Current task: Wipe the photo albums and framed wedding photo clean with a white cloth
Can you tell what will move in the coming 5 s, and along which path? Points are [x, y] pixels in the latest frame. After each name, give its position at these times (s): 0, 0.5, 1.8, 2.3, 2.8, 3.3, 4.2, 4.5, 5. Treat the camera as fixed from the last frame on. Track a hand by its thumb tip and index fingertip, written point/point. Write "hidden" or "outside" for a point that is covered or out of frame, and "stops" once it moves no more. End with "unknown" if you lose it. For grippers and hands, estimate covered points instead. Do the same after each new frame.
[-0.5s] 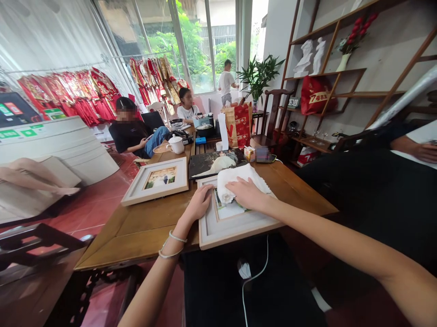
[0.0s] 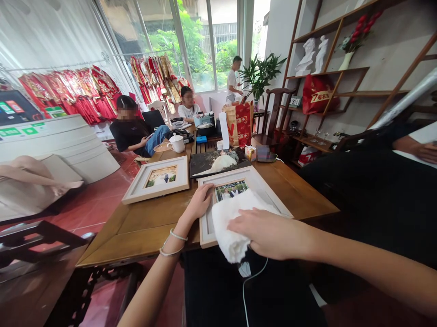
white cloth: [238, 221] [240, 195] [264, 207] [251, 169] [254, 199] [252, 184] [252, 215] [250, 196] [242, 175]
right hand: [254, 236]/[236, 240] [247, 209]/[229, 204] [272, 223]/[250, 223] [255, 181]/[238, 173] [263, 213]/[246, 213] [258, 200]/[237, 193] [266, 230]/[243, 227] [255, 213]/[235, 207] [242, 188]/[227, 183]

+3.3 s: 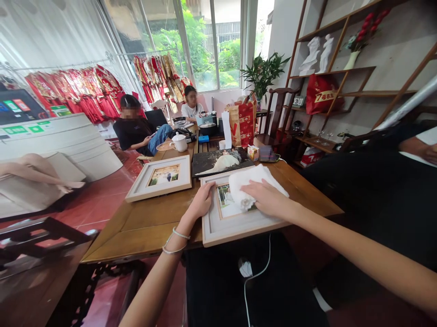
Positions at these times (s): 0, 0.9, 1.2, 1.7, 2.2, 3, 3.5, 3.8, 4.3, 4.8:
white cloth: [255, 184] [255, 215] [253, 196] [245, 175] [246, 210] [241, 180] [237, 212] [239, 219] [239, 180] [232, 186]
right hand: [261, 200]/[240, 193] [270, 230]/[246, 226] [258, 213]/[237, 206] [244, 188]/[229, 182] [260, 225]/[239, 226] [243, 192]/[226, 186] [245, 224]/[235, 228] [251, 234]/[238, 238] [239, 192]/[226, 190] [235, 198]/[224, 200]

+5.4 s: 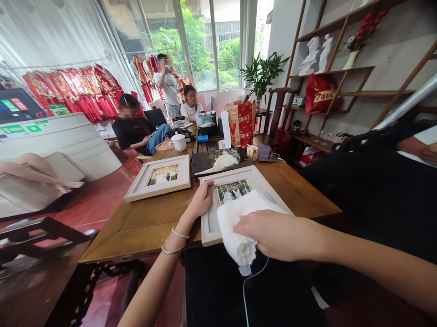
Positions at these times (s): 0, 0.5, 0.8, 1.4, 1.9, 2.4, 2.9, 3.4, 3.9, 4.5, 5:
white cloth: [246, 223] [255, 178] [250, 172] [227, 175] [249, 211] [252, 176] [252, 190] [253, 194] [245, 179] [268, 222] [258, 175]
left hand: [209, 192]/[215, 184] [209, 192]/[215, 185] [210, 192]/[217, 188] [206, 195]/[214, 195] [206, 195]/[215, 194] [210, 193]/[218, 189] stops
right hand: [260, 237]/[246, 244] [252, 189]/[240, 187] [250, 183]/[236, 182] [234, 186]/[219, 188] [262, 223]/[249, 228] [256, 187]/[239, 184] [258, 205]/[248, 204] [257, 212]/[237, 199] [247, 195]/[228, 184] [279, 245]/[246, 225] [256, 190]/[241, 177]

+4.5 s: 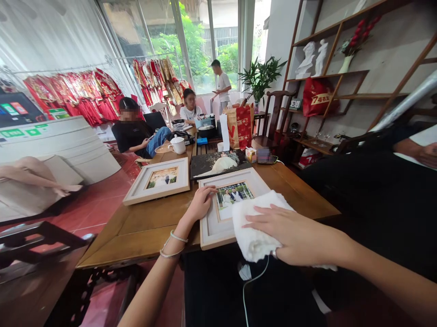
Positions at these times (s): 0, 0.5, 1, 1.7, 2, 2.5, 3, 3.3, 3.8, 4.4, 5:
white cloth: [266, 225] [256, 178] [252, 191] [248, 193] [245, 174] [243, 206] [257, 193] [251, 176] [253, 183] [253, 191] [250, 183]
right hand: [277, 248]/[245, 228] [255, 193]/[240, 179] [256, 209]/[235, 198] [255, 210]/[231, 198] [247, 188]/[229, 178] [249, 218]/[226, 216] [262, 206]/[245, 205] [257, 189]/[238, 183] [259, 197]/[244, 190] [255, 203]/[243, 198] [250, 194]/[236, 189]

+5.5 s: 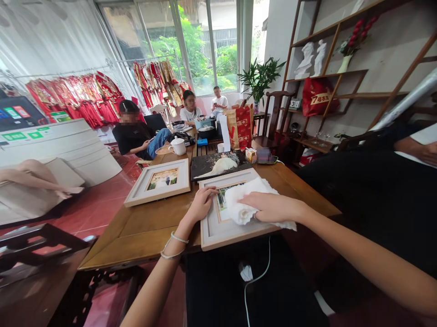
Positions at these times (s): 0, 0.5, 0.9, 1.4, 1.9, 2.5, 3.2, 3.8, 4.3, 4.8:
white cloth: [253, 201] [242, 181] [247, 216] [245, 193] [243, 179] [241, 222] [229, 185] [242, 224] [231, 185] [234, 212]
left hand: [211, 196]/[219, 195] [210, 197]/[219, 195] [210, 197]/[219, 195] [210, 196]/[219, 195] [211, 196]/[219, 195] [210, 196]/[218, 193] [208, 196]/[211, 181] stops
right hand: [256, 212]/[237, 207] [243, 191]/[227, 181] [252, 226]/[239, 229] [251, 206]/[231, 200] [243, 193]/[226, 185] [255, 235]/[232, 231] [233, 199]/[216, 192] [257, 236]/[237, 240] [237, 199]/[216, 192] [244, 225]/[223, 227]

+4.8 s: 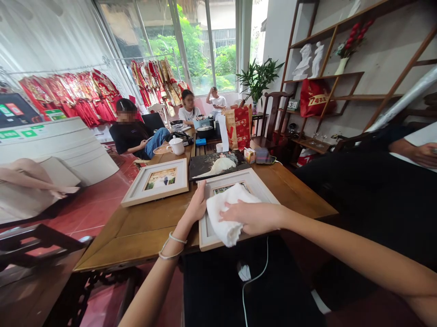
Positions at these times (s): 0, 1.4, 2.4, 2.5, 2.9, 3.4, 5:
white cloth: [232, 212] [248, 215] [294, 191] stops
framed wedding photo of couple on lawn: [237, 205] [237, 204] [229, 208] [225, 207] [183, 190] [151, 172] [160, 173]
dark photo album with bride cover: [217, 164] [217, 164] [217, 164] [217, 164] [217, 164] [217, 164] [224, 157]
left hand: [206, 196]/[207, 180] [205, 196]/[208, 182] [194, 196]/[189, 190] [190, 196]/[182, 189] [150, 183]/[145, 178] [132, 170]/[131, 173] [205, 162]/[200, 161]
right hand: [242, 225]/[222, 227] [262, 225]/[250, 224] [278, 209]/[273, 196] [270, 211]/[265, 196] [222, 195]/[220, 188] [173, 172]/[179, 169] [243, 162]/[245, 163]

